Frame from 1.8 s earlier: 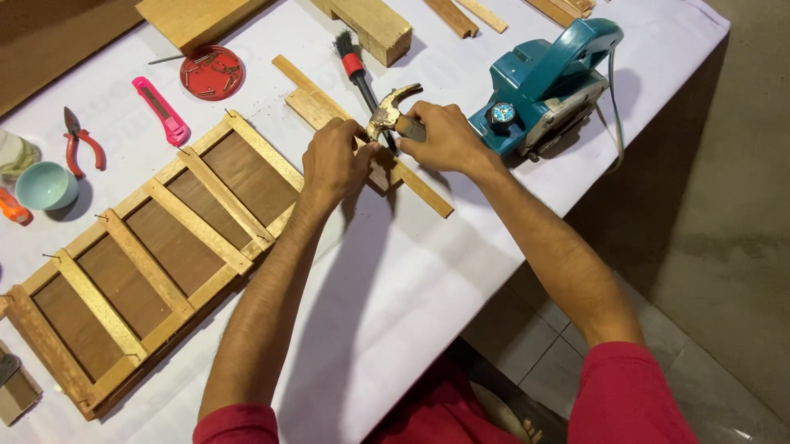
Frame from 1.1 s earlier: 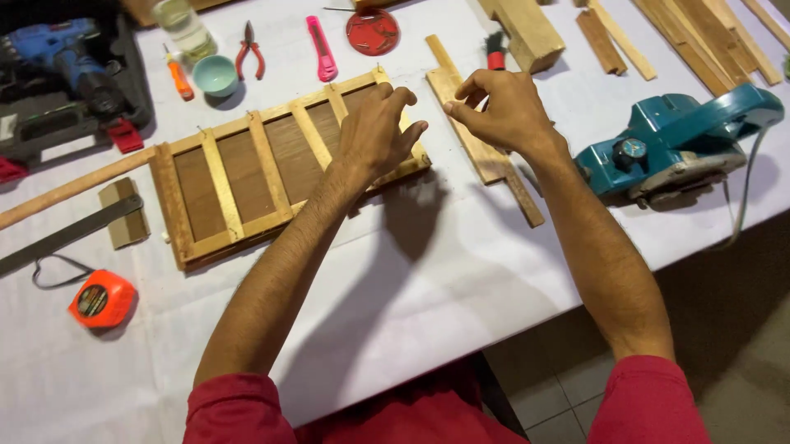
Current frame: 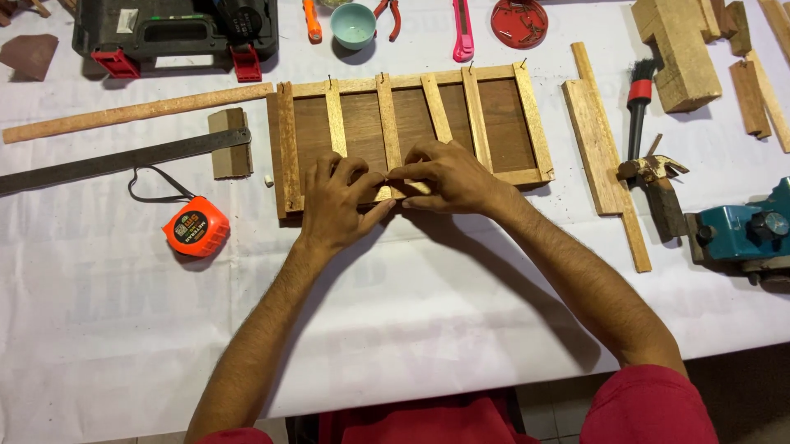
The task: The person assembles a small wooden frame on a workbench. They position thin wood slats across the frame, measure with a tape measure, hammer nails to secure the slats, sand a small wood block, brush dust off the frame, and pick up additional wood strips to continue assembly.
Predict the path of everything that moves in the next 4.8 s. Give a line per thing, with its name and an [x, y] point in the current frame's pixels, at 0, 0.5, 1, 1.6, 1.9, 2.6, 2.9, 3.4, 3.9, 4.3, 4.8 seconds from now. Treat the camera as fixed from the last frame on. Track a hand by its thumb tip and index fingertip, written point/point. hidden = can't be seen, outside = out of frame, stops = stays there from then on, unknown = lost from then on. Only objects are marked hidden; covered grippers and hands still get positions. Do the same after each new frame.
orange tape measure: [196, 229] [196, 229] [196, 229] [215, 220] [288, 190] [431, 141] [444, 113] [443, 103] [444, 151] [433, 162] [466, 175]
left hand: [394, 204]/[378, 180] [392, 205]/[378, 182] [285, 220]/[267, 195] [233, 246]/[177, 207] [306, 227]/[238, 169] [418, 168]/[386, 141] [409, 136]/[386, 155] [409, 144]/[410, 142] [404, 154]/[412, 156] [405, 178]/[401, 165] [373, 195]/[366, 179]
right hand: [405, 208]/[388, 176] [404, 210]/[389, 177] [320, 199]/[299, 161] [247, 226]/[224, 175] [286, 239]/[236, 150] [416, 124]/[412, 129] [460, 78]/[431, 99] [473, 105]/[432, 82] [433, 144]/[418, 130] [412, 193]/[420, 152] [443, 194]/[431, 177]

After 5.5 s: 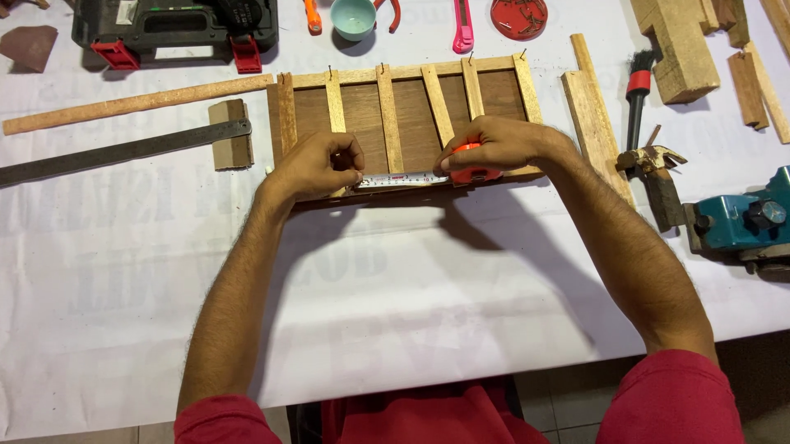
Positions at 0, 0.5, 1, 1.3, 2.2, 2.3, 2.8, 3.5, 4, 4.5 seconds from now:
orange tape measure: [473, 165] [452, 164] [446, 168] [447, 168] [447, 168] [446, 168] [448, 167] [455, 168] [230, 132] [155, 219]
left hand: [357, 179]/[355, 170] [352, 177]/[357, 169] [353, 182]/[380, 167] [356, 180]/[393, 152] [353, 175]/[396, 158] [352, 177]/[396, 157] [353, 180]/[403, 156] [353, 180]/[386, 165] [241, 183]/[211, 115] [149, 243]/[133, 200]
right hand: [447, 168]/[444, 167] [430, 171]/[423, 168] [423, 176]/[420, 174] [423, 174]/[421, 173] [422, 172]/[418, 171] [421, 172]/[417, 173] [425, 171]/[418, 172] [427, 171]/[425, 161] [216, 157]/[204, 96] [165, 261]/[132, 191]

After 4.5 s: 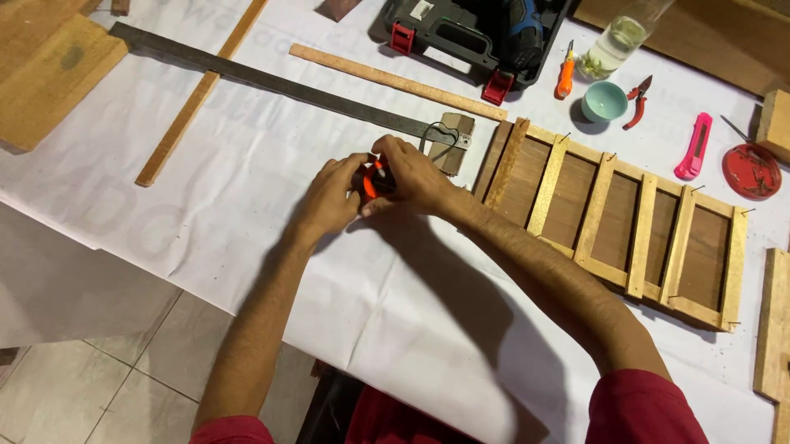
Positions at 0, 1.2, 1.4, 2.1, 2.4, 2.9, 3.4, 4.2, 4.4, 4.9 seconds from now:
grey-brown sanding block: [452, 143] [452, 143] [452, 143] [445, 135] [484, 126] [573, 147] [715, 187] [783, 256] [787, 277] outside
left hand: [354, 195]/[365, 156] [466, 174]/[427, 133] [463, 172]/[423, 141] [450, 137]/[435, 132] [474, 118]/[466, 107] [553, 131]/[556, 128] [668, 155]/[658, 172] [720, 254]/[721, 222] [759, 264]/[760, 257] outside
right hand: [365, 217]/[375, 152] [488, 175]/[497, 162] [488, 169]/[495, 156] [508, 155]/[503, 146] [525, 130]/[523, 115] [621, 142]/[591, 134] [762, 203]/[745, 184] outside outside outside

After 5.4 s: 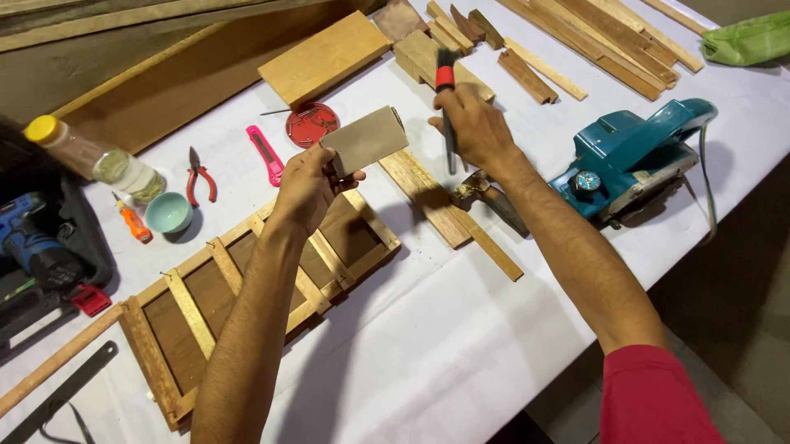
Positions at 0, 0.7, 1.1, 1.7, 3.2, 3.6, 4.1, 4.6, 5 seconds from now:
grey-brown sanding block: [364, 141] [235, 186] [271, 194] [258, 205] [340, 167] [210, 239] [200, 324] [194, 292] [189, 266]
black brush with red band: [447, 109] [301, 235] [400, 163] [344, 176] [390, 134] stops
left hand: [327, 148]/[344, 154] [203, 204]/[204, 208] [234, 207]/[257, 189] [220, 217]/[238, 210] [302, 172]/[320, 162] [174, 242]/[205, 224] [217, 340]/[187, 309] [202, 310]/[195, 294] [195, 288]/[190, 270]
right hand: [440, 122]/[437, 109] [262, 251]/[260, 241] [363, 160]/[371, 158] [302, 181]/[305, 180] [357, 205]/[340, 133] [244, 231]/[205, 221] [222, 312]/[189, 305] [245, 279]/[198, 280] [227, 261]/[196, 258]

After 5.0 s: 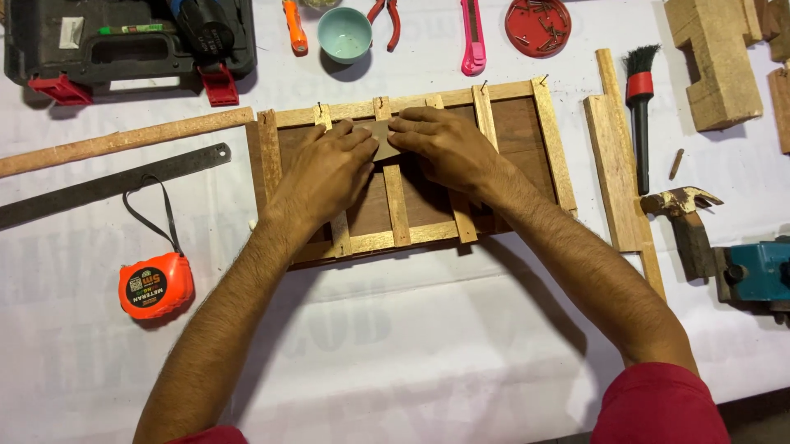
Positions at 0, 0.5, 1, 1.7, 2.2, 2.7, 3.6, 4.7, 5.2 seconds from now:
grey-brown sanding block: [381, 139] [377, 174] [375, 169] [376, 144] [378, 203] [375, 174] [380, 195] [376, 129] [382, 191]
left hand: [372, 165]/[374, 142] [351, 197]/[363, 175] [353, 196]/[363, 170] [350, 172]/[365, 147] [354, 226]/[365, 207] [352, 203]/[362, 176] [368, 219]/[364, 204] [362, 156]/[363, 131] [353, 216]/[368, 196]
right hand: [411, 155]/[389, 134] [414, 194]/[386, 175] [414, 195]/[383, 170] [411, 171]/[384, 146] [408, 231]/[387, 210] [410, 196]/[382, 175] [417, 215]/[389, 197] [406, 149]/[386, 132] [416, 213]/[391, 195]

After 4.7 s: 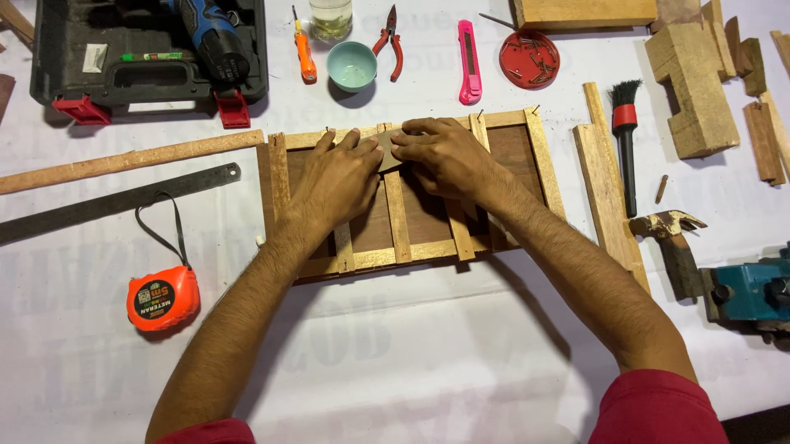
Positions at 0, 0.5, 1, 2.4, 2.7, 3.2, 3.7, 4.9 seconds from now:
grey-brown sanding block: [388, 150] [396, 231] [397, 208] [382, 338] [184, 380] [35, 289] [48, 299] [92, 411]
left hand: [374, 176]/[375, 152] [364, 235]/[378, 215] [360, 225]/[379, 203] [353, 264]/[350, 255] [249, 284]/[187, 257] [83, 258]/[34, 246] [91, 264]/[48, 250] [494, 256]/[483, 252]
right hand: [417, 170]/[397, 153] [427, 232]/[403, 214] [427, 223]/[403, 200] [411, 257]/[390, 240] [281, 268]/[264, 247] [135, 236]/[126, 214] [141, 243]/[125, 231] [574, 272]/[574, 262]

